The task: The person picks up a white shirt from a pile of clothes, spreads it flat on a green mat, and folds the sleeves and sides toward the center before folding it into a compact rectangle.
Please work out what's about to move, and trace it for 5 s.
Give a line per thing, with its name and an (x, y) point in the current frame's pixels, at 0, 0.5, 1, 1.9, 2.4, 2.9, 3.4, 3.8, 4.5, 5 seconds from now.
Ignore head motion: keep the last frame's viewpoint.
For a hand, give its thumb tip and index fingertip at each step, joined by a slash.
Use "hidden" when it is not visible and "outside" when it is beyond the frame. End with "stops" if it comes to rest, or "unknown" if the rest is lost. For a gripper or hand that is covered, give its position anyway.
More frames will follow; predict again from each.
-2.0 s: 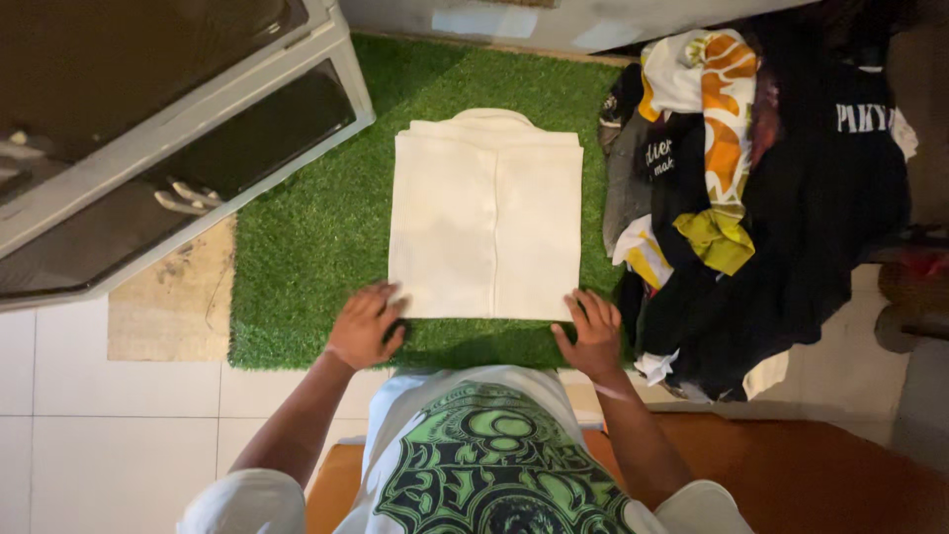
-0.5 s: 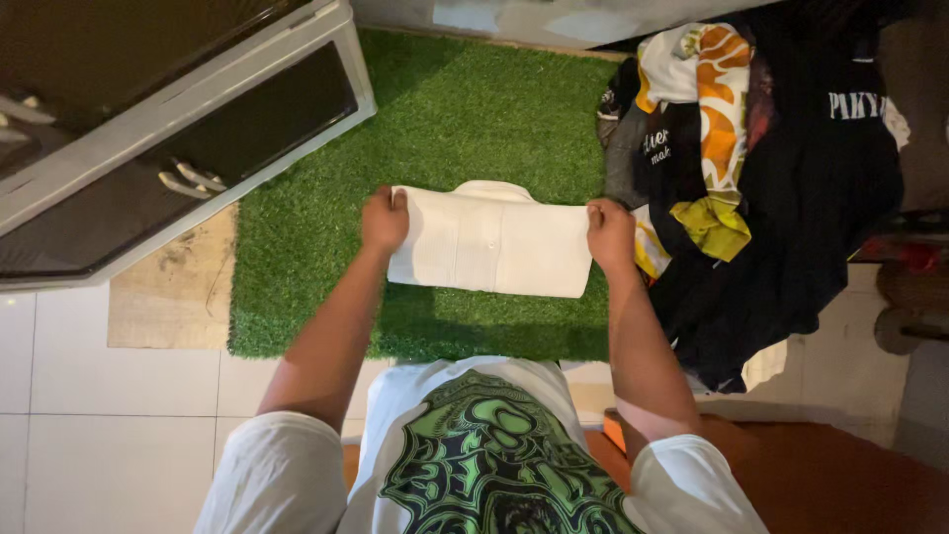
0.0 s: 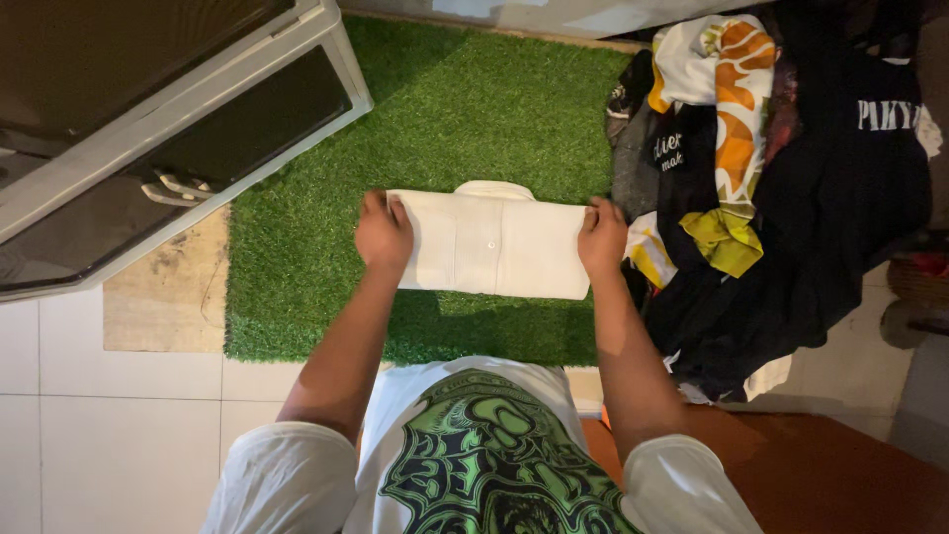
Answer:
white collared shirt: (491, 243) (485, 240) (484, 239) (488, 241) (497, 243) (494, 252) (499, 219) (495, 243) (498, 221) (499, 239)
left hand: (395, 199)/(383, 196) (465, 263)/(460, 219) (466, 260)/(462, 215) (493, 264)/(495, 219) (454, 220)/(452, 188) (447, 232)/(441, 215) (423, 265)/(429, 235) (423, 265)/(413, 251) (402, 240)/(389, 239) (417, 260)/(420, 226)
right hand: (590, 209)/(592, 202) (474, 260)/(485, 225) (487, 259)/(498, 223) (497, 254)/(510, 216) (523, 237)/(541, 199) (544, 237)/(554, 216) (565, 272)/(568, 254) (562, 283)/(567, 274) (585, 253)/(592, 253) (585, 270)/(581, 235)

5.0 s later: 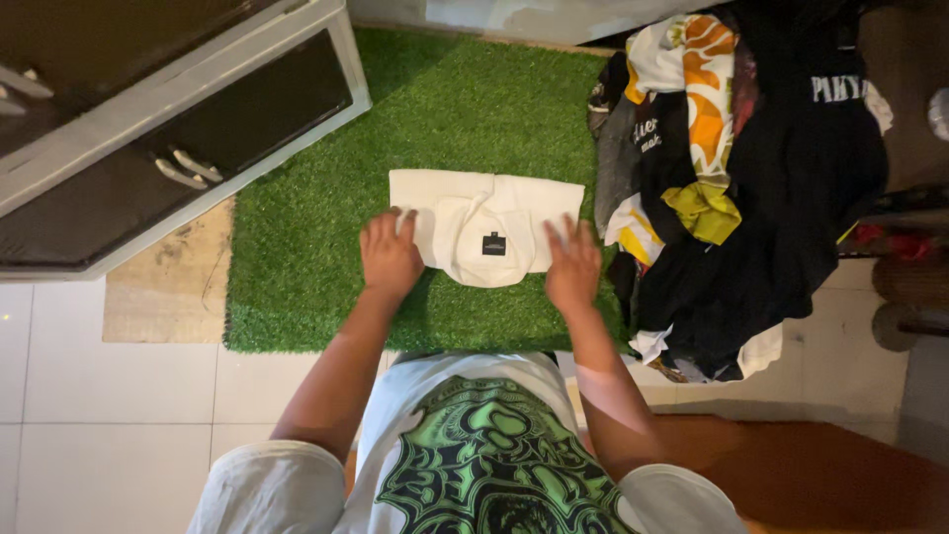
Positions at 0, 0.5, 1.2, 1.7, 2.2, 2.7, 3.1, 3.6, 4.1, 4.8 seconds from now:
left hand: (408, 245)/(411, 212) (470, 236)/(479, 208) (450, 230)/(445, 190) (453, 231)/(448, 188) (456, 231)/(451, 188) (468, 252)/(469, 205) (481, 247)/(481, 200) (457, 215)/(454, 182) (440, 221)/(436, 182) (445, 206)/(442, 167)
right hand: (566, 257)/(560, 222) (525, 226)/(529, 207) (508, 225)/(518, 195) (510, 223)/(519, 192) (509, 229)/(524, 198) (502, 241)/(505, 216) (489, 234)/(500, 201) (507, 227)/(517, 196) (513, 227)/(528, 194) (516, 216)/(533, 182)

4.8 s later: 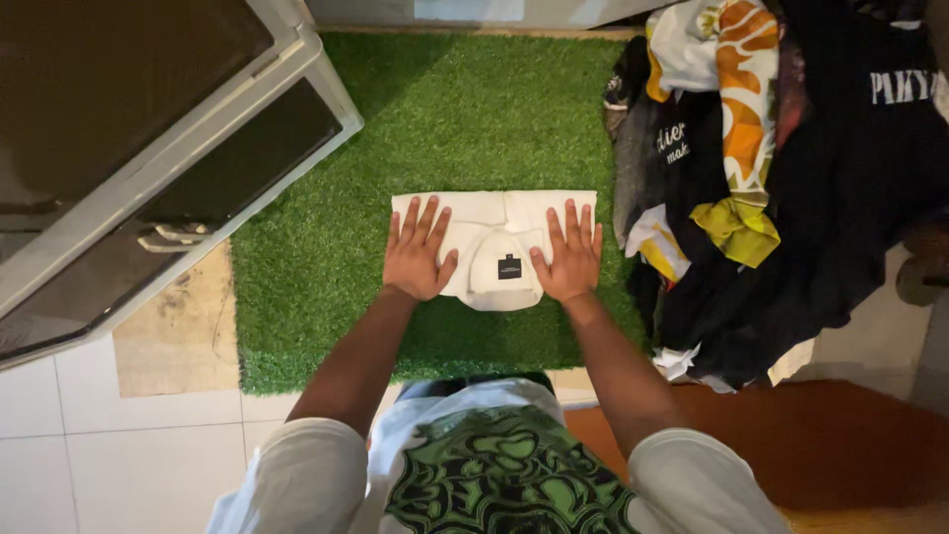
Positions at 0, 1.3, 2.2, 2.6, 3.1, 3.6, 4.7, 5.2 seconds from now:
white collared shirt: (494, 246) (482, 234) (473, 239) (486, 237) (483, 273) (410, 295) (405, 287) (412, 292)
left hand: (453, 252)/(446, 208) (446, 242)/(438, 195) (552, 252)/(565, 242) (529, 249)/(540, 240) (420, 314)/(423, 263) (334, 332)/(342, 312) (305, 299)/(300, 292) (315, 327)/(316, 335)
right hand: (533, 251)/(550, 211) (552, 271)/(578, 242) (556, 281)/(580, 254) (586, 257)/(590, 234) (536, 271)/(530, 224) (499, 248)/(495, 228) (466, 216)/(464, 204) (481, 209)/(484, 201)

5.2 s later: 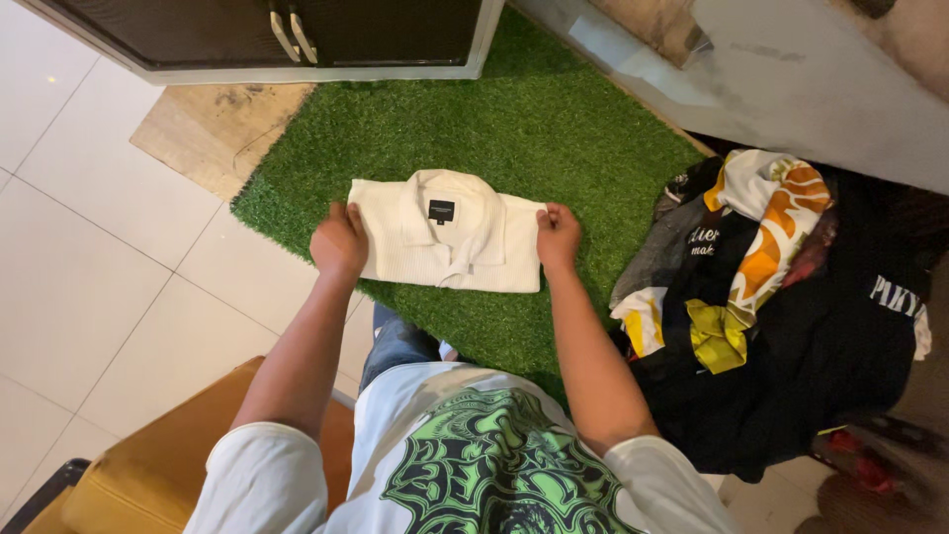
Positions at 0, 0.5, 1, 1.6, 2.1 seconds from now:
left hand: (354, 205)/(345, 215) (361, 206)/(352, 216) (360, 200)/(353, 203) (419, 230)/(417, 189) (401, 219)/(375, 178)
right hand: (539, 212)/(544, 208) (545, 232)/(560, 225) (545, 246)/(556, 235) (503, 237)/(527, 210) (543, 224)/(570, 214)

